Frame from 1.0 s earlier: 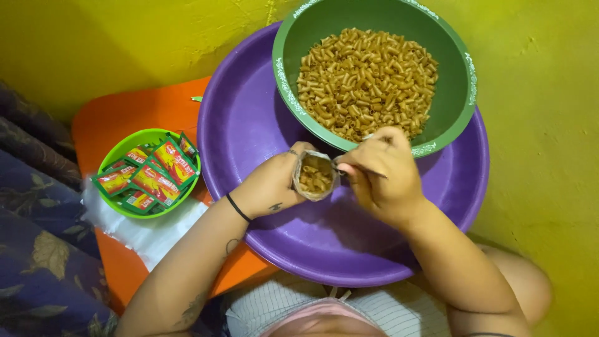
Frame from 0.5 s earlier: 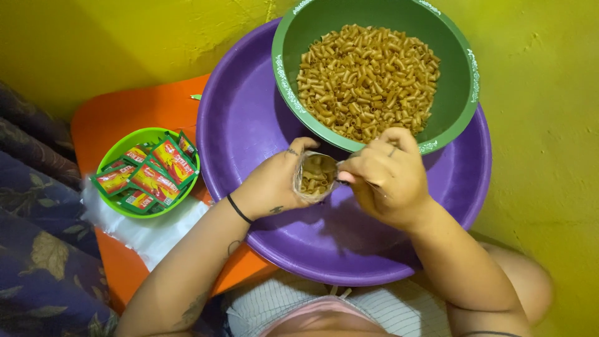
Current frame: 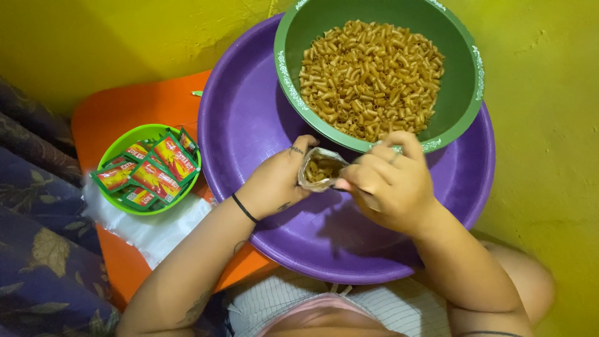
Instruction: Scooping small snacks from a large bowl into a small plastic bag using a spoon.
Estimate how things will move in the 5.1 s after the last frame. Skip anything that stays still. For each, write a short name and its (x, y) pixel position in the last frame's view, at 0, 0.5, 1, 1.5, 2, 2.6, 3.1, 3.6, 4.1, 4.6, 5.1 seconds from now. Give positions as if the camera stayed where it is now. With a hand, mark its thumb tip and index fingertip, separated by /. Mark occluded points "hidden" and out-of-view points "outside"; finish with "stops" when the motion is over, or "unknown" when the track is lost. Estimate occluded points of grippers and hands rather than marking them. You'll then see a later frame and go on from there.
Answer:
metal spoon: (343, 184) (336, 180) (352, 166) (332, 178) (348, 181) (338, 188) (388, 108) (401, 108) (380, 154) (333, 171) (338, 169)
left hand: (311, 190)/(314, 144) (310, 201)/(313, 150) (313, 196)/(317, 154) (317, 195)/(320, 157) (322, 211)/(322, 153) (321, 200)/(320, 145) (322, 197)/(322, 151) (324, 204)/(322, 149) (325, 199)/(319, 151) (323, 196)/(324, 152) (320, 197)/(319, 150)
right hand: (338, 179)/(343, 174) (332, 174)/(334, 171) (351, 162)/(343, 160) (333, 179)/(329, 168) (348, 183)/(346, 170) (335, 188)/(334, 179) (397, 100)/(393, 99) (416, 89)/(404, 104) (386, 148)/(372, 145) (332, 166)/(327, 160) (338, 165)/(334, 155)

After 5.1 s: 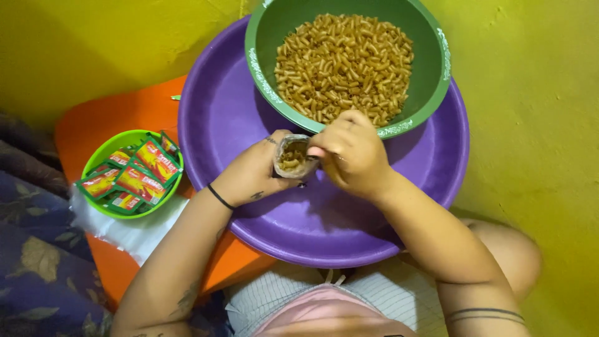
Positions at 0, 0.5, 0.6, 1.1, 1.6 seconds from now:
metal spoon: (313, 155) (323, 146) (317, 152) (316, 157) (290, 155)
right hand: (312, 150)/(308, 142) (324, 142)/(314, 137) (317, 148)/(311, 141) (315, 153)/(309, 147) (292, 145)/(291, 146)

